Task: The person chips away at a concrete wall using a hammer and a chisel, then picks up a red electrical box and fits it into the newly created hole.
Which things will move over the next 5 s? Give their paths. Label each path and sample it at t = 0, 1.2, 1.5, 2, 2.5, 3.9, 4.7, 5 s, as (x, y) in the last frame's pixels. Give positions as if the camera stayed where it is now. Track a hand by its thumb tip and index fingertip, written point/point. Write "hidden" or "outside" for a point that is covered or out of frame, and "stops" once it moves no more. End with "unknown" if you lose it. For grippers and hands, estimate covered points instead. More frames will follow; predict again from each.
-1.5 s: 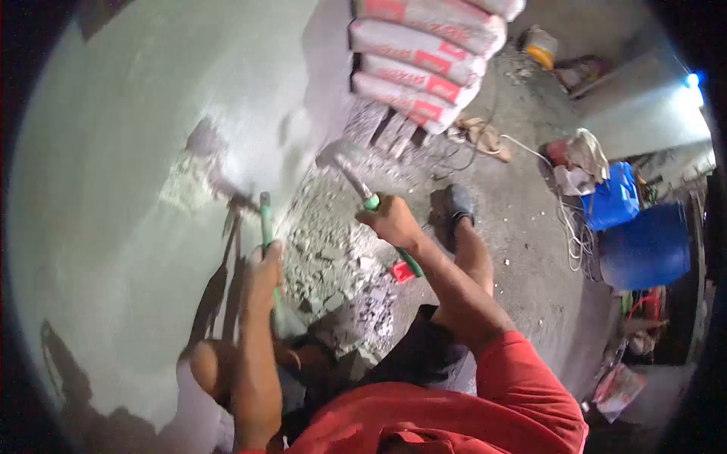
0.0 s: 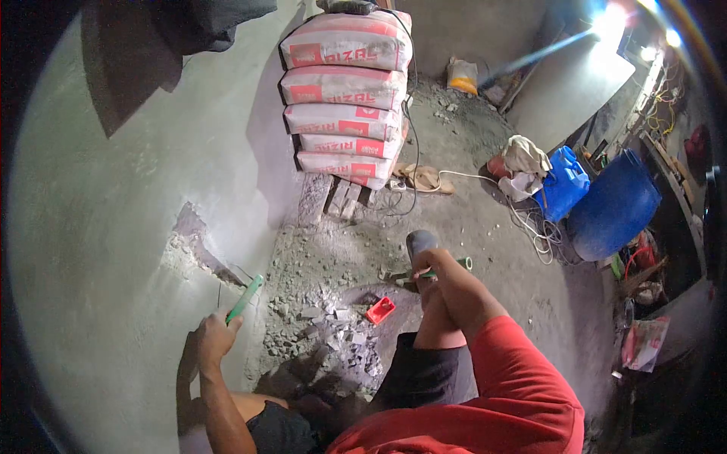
claw hammer with green handle: (428, 272) (427, 278) (421, 278) (424, 277) (425, 277) (418, 277) (411, 276) (411, 278)
chisel with green pipe handle: (236, 310) (242, 320) (243, 322) (246, 323) (247, 324) (245, 325) (246, 323) (251, 323)
left hand: (240, 317)/(231, 313) (243, 326)/(234, 319) (245, 329)/(236, 322) (248, 330)/(241, 324) stops
right hand: (421, 268)/(424, 261) (416, 269)/(422, 257) (414, 260)/(418, 252) (416, 267)/(422, 258) (419, 266)/(420, 261) (408, 261)/(415, 259) (401, 268)/(408, 264) (396, 282)/(406, 276)

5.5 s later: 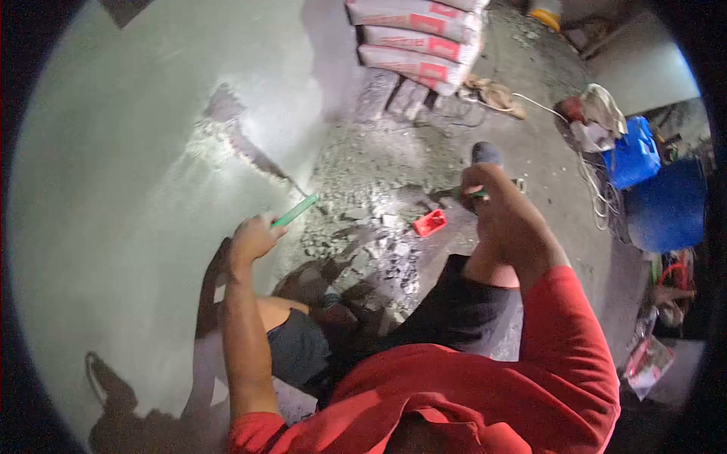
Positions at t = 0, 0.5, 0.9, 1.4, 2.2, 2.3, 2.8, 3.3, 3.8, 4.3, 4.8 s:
claw hammer with green handle: (479, 194) (470, 189) (476, 192) (453, 173) (358, 179) (347, 187) (327, 194) (326, 188) (317, 194) (354, 180) (363, 195)
chisel with green pipe handle: (283, 220) (282, 210) (283, 214) (277, 205) (276, 195) (275, 193) (274, 195) (274, 194) (274, 196) (272, 203) (279, 200)
left hand: (283, 227)/(274, 223) (284, 218)/(275, 218) (280, 227)/(274, 221) (283, 207)/(271, 214) (281, 197)/(269, 211) (278, 197)/(269, 215) (281, 202)/(272, 211) (278, 200)/(273, 215) (277, 202)/(274, 217) (277, 209)/(269, 217) (282, 204)/(277, 216)
right hand: (465, 188)/(471, 185) (466, 196)/(473, 194) (474, 198)/(481, 197) (456, 182)/(465, 179) (349, 189)/(354, 187) (336, 194)/(342, 192) (312, 199)/(318, 200) (310, 188)/(317, 188) (309, 193)/(315, 191) (343, 186)/(351, 191) (353, 196)/(361, 204)

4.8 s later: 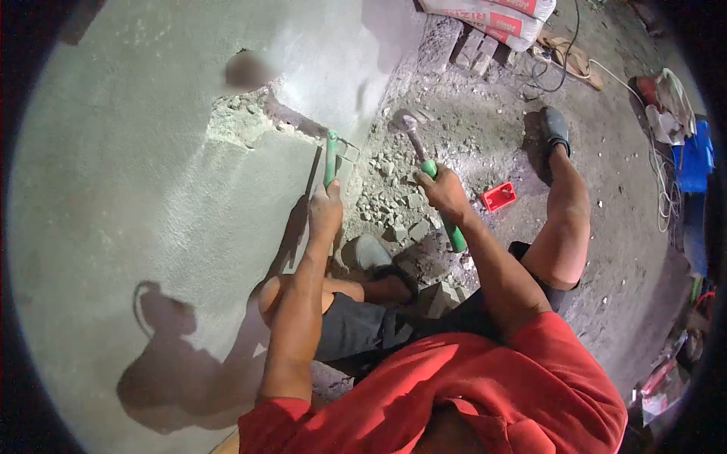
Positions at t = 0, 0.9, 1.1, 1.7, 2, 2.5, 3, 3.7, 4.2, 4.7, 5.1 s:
claw hammer with green handle: (429, 169) (370, 147) (378, 144) (367, 159) (353, 163) (374, 136) (447, 148) (424, 158) (395, 158) (386, 159) (457, 155)
chisel with green pipe handle: (331, 171) (323, 169) (326, 170) (326, 176) (327, 189) (328, 171) (353, 189) (327, 175) (331, 177) (337, 164) (359, 265)
left hand: (334, 177)/(328, 188) (332, 173)/(334, 187) (332, 173)/(338, 188) (332, 174)/(340, 191) (334, 177)/(342, 188) (333, 176)/(340, 192) (355, 196)/(345, 199) (335, 180)/(331, 189) (337, 179)/(334, 194) (346, 174)/(339, 176) (358, 285)/(363, 283)
right hand: (418, 171)/(427, 178) (359, 157)/(374, 154) (355, 152)/(369, 139) (355, 165)/(370, 156) (334, 167)/(350, 149) (350, 147)/(364, 139) (432, 144)/(441, 160) (415, 154)/(419, 171) (380, 155)/(389, 161) (366, 162)/(376, 156) (434, 145)/(454, 156)

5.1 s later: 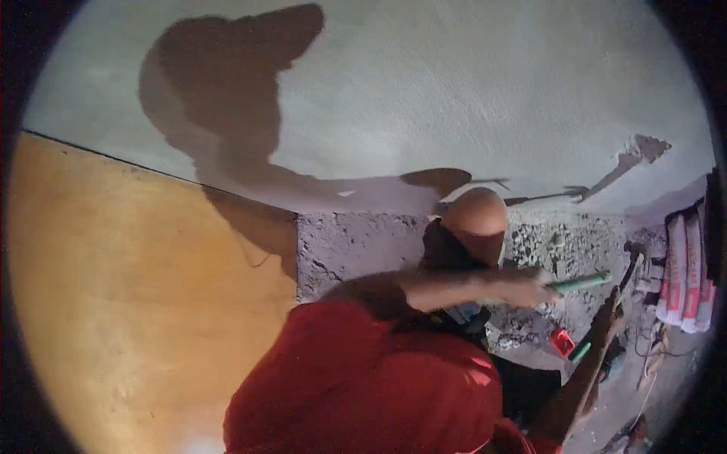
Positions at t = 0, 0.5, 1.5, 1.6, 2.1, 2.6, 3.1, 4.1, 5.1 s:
claw hammer with green handle: (610, 306) (608, 336) (600, 385) (595, 377) stops
chisel with green pipe handle: (565, 286) (469, 216) (457, 219) (470, 230) (607, 268) (612, 223) (615, 219) (611, 239) (600, 258)
left hand: (553, 294)/(541, 292) (463, 224)/(453, 203) (468, 237)/(453, 223) (487, 246)/(469, 234) (602, 281)/(598, 265) (606, 236)/(596, 233) (611, 231)/(602, 229) (605, 249)/(595, 246) (593, 265)/(589, 260)
right hand: (614, 287)/(606, 303) (617, 316)/(610, 332) (619, 367)/(615, 377) (616, 366)/(614, 376) (593, 364)/(595, 372) stops

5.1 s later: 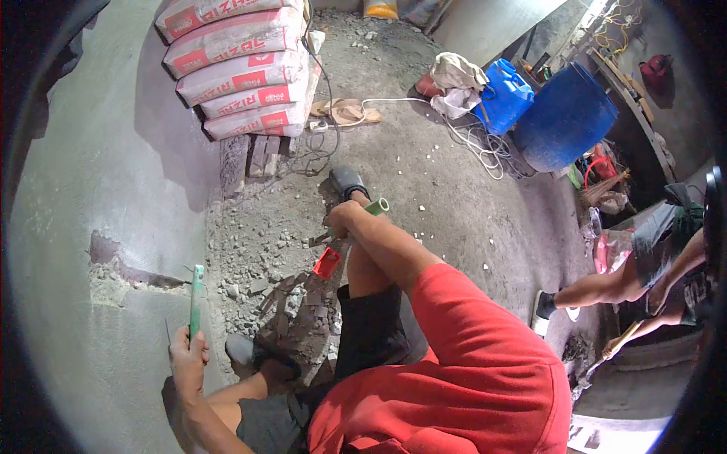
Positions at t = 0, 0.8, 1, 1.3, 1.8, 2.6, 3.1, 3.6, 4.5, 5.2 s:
claw hammer with green handle: (344, 225) (343, 225) (345, 225) (338, 227) (339, 227) (341, 226) (342, 225) (344, 226) (270, 223) (250, 275)
chisel with green pipe handle: (195, 318) (207, 338) (209, 340) (212, 339) (210, 338) (216, 338) (223, 339) (221, 340) (194, 311) (202, 314)
left hand: (200, 331)/(201, 329) (211, 344)/(201, 337) (213, 348)/(202, 339) (215, 348)/(204, 339) (214, 346)/(203, 337) (221, 344)/(209, 336) (228, 346)/(216, 334) (225, 348)/(213, 336) (196, 314)/(192, 318) (210, 318)/(212, 326)
right hand: (338, 229)/(340, 224) (330, 175)/(331, 172) (324, 176)/(330, 176) (342, 236)/(344, 230) (340, 235)/(344, 228) (346, 231)/(347, 230) (341, 234)/(346, 229) (336, 220)/(341, 217) (267, 236)/(279, 224) (236, 283)/(240, 277)

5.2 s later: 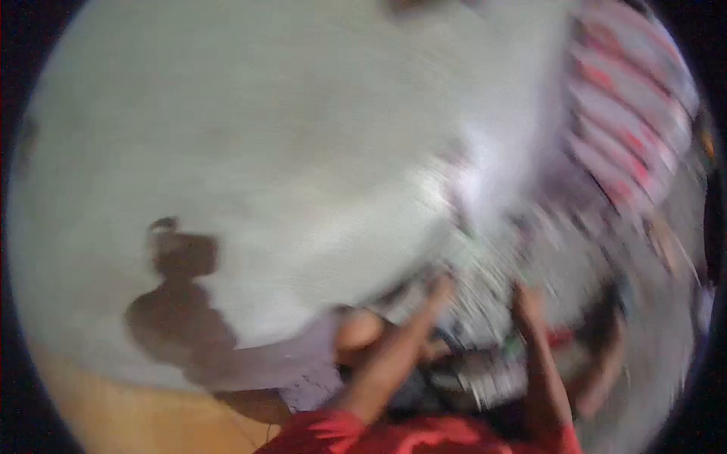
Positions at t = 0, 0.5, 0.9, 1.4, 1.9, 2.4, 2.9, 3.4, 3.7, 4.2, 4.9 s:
claw hammer with green handle: (524, 288) (520, 282) (514, 278) (507, 286) (490, 273) (486, 270) (585, 272) (605, 322) (604, 323) (596, 324) (599, 326)
chisel with green pipe handle: (450, 263) (460, 269) (454, 274) (451, 258) (452, 248) (450, 254) (454, 249) (455, 248) (456, 253) (449, 248) (455, 252)
left hand: (453, 273)/(445, 277) (461, 274)/(447, 270) (452, 278)/(441, 282) (454, 268)/(444, 256) (455, 255)/(443, 260) (455, 261)/(448, 269) (454, 259)/(444, 259) (456, 257)/(446, 258) (460, 270)/(454, 269) (456, 254)/(445, 262) (461, 256)/(448, 262)
right hand: (509, 282)/(515, 280) (517, 269)/(512, 284) (501, 287)/(504, 284) (499, 281)/(500, 292) (484, 261)/(481, 275) (486, 271)/(490, 263) (573, 261)/(571, 259) (598, 333)/(599, 334) (597, 325)/(600, 325) (587, 326)/(591, 328) (588, 329)/(595, 326)

